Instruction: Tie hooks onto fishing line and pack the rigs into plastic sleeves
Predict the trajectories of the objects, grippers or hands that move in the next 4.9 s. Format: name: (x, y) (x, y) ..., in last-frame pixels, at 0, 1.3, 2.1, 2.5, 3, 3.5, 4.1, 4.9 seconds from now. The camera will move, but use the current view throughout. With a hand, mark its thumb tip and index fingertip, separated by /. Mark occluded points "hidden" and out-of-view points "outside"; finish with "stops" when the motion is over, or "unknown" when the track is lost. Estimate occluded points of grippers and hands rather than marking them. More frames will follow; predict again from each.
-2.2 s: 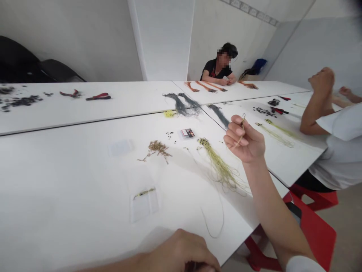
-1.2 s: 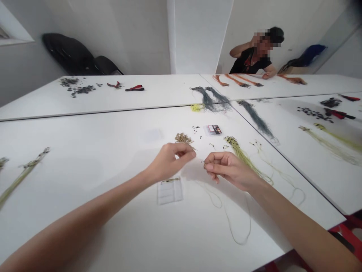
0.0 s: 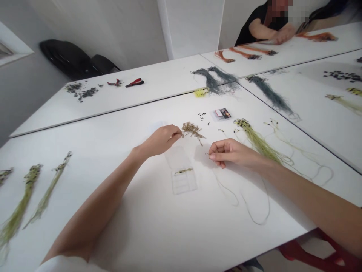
yellow-green fishing line with hook: (215, 168) (207, 155) (206, 154) (207, 157) (208, 157) (208, 157) (209, 155) (210, 153)
small brown rig sleeve: (183, 135) (202, 148) (204, 149) (205, 150) (206, 150) (206, 151) (205, 148) (200, 146)
left hand: (182, 135)/(182, 140) (206, 151)/(207, 145) (203, 148)/(204, 153) (202, 150)/(204, 153) (203, 149)/(205, 154) (203, 148)/(204, 153) (202, 146)/(203, 151) (200, 145)/(204, 146)
right hand: (212, 158)/(212, 160) (210, 150)/(210, 152) (209, 155)/(208, 153) (209, 156)/(208, 157) (209, 158)/(210, 159) (211, 158)/(212, 160) (212, 158)/(212, 160) (216, 155)/(215, 159)

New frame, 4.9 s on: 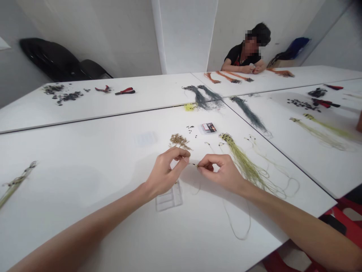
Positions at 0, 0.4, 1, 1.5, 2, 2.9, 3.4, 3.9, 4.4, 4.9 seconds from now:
small brown rig sleeve: (187, 160) (194, 165) (198, 161) (198, 161) (198, 160) (192, 163) (193, 164) (194, 165) hidden hidden
left hand: (187, 159)/(191, 160) (192, 167)/(196, 170) (190, 161)/(192, 166) (190, 160)/(192, 165) (187, 157)/(189, 162) (189, 163)/(191, 167) (191, 161)/(197, 166) (193, 164)/(196, 170) (193, 172)/(195, 178) (190, 164)/(192, 170)
right hand: (202, 170)/(201, 174) (201, 171)/(200, 175) (200, 168)/(198, 165) (200, 164)/(196, 164) (202, 159)/(196, 164) (196, 168)/(196, 168) (199, 165)/(202, 169) (197, 168)/(199, 168) (202, 170)/(203, 174) (200, 170)/(204, 173)

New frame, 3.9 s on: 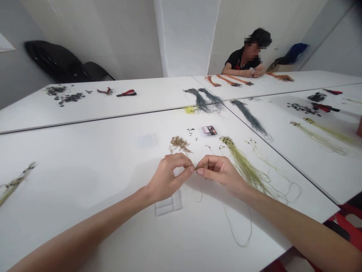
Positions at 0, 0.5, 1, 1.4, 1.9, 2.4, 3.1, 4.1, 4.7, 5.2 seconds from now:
yellow-green fishing line with hook: (197, 171) (198, 175) (197, 166) (198, 173) (198, 175) (197, 172) (197, 174) (197, 172) (197, 181) (197, 181)
left hand: (194, 168)/(196, 174) (194, 176)/(196, 182) (190, 168)/(193, 174) (191, 173)/(195, 179) (195, 176)/(196, 183) (191, 173)/(192, 180) (195, 173)/(191, 183) (195, 170)/(196, 169) (192, 182)/(198, 181) (196, 178)/(197, 179)
right hand: (198, 171)/(200, 172) (203, 174)/(204, 178) (201, 174)/(205, 176) (201, 172)/(205, 176) (201, 174)/(203, 178) (202, 175)/(205, 178) (201, 180)/(203, 179) (204, 171)/(201, 176) (200, 184)/(202, 188) (201, 186)/(202, 188)

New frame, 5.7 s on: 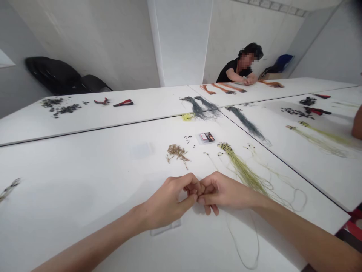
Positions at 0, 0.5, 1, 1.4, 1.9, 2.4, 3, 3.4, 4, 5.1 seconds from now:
yellow-green fishing line with hook: (199, 197) (199, 198) (199, 201) (199, 193) (200, 183) (200, 182) (200, 184) (202, 180) (200, 184) (199, 180)
left hand: (194, 195)/(196, 198) (195, 197)/(200, 199) (196, 196)/(200, 199) (194, 191)/(201, 191) (199, 187)/(200, 191) (200, 183)/(202, 192) (200, 181)/(202, 191) (200, 179)/(205, 196) (199, 181)/(204, 195) (199, 183)/(209, 176)
right hand: (201, 203)/(199, 205) (202, 203)/(199, 204) (203, 207)/(200, 208) (204, 196)/(203, 198) (204, 186)/(203, 188) (203, 187)/(203, 188) (200, 188)/(203, 193) (199, 187)/(194, 184) (200, 189)/(202, 193) (201, 185)/(202, 190)

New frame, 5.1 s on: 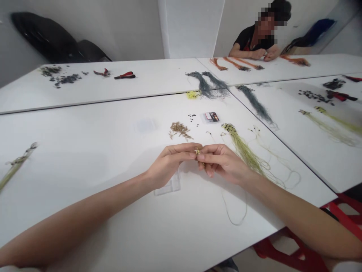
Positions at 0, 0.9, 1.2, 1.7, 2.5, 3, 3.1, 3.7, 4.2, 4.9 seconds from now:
yellow-green fishing line with hook: (197, 153) (200, 149) (199, 149) (199, 149) (207, 144) (206, 147) (207, 146) (206, 149) (203, 151) (203, 149)
left hand: (197, 155)/(207, 150) (200, 154)/(208, 155) (200, 155)/(204, 162) (199, 156)/(202, 165) (201, 156)/(204, 164) (204, 161)/(199, 175) (203, 160)/(198, 173) (207, 164)/(208, 167) (203, 161)/(204, 172) (202, 161)/(206, 165)
right hand: (199, 157)/(199, 162) (200, 149)/(200, 151) (199, 149)/(198, 151) (199, 151)/(196, 151) (210, 140)/(210, 142) (208, 140)/(210, 143) (209, 139)/(210, 143) (207, 142)/(208, 145) (205, 145)/(203, 146) (205, 145)/(204, 146)

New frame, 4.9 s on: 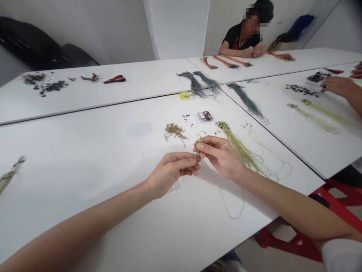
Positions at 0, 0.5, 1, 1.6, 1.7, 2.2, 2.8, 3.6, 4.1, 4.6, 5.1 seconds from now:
left hand: (198, 161)/(202, 165) (199, 161)/(199, 170) (199, 161)/(200, 170) (197, 158)/(198, 165) (194, 154)/(195, 161) (192, 152)/(193, 154) (195, 154)/(195, 158) (195, 154)/(203, 155) (197, 156)/(202, 161) (195, 156)/(199, 165) (192, 153)/(197, 160)
right hand: (200, 146)/(199, 146) (200, 145)/(200, 148) (200, 146)/(199, 148) (202, 143)/(202, 147) (203, 142)/(204, 145) (196, 155)/(197, 157) (195, 160)/(194, 161) (199, 150)/(197, 150) (197, 151)/(196, 153) (196, 153)/(194, 155) (197, 150)/(197, 152)

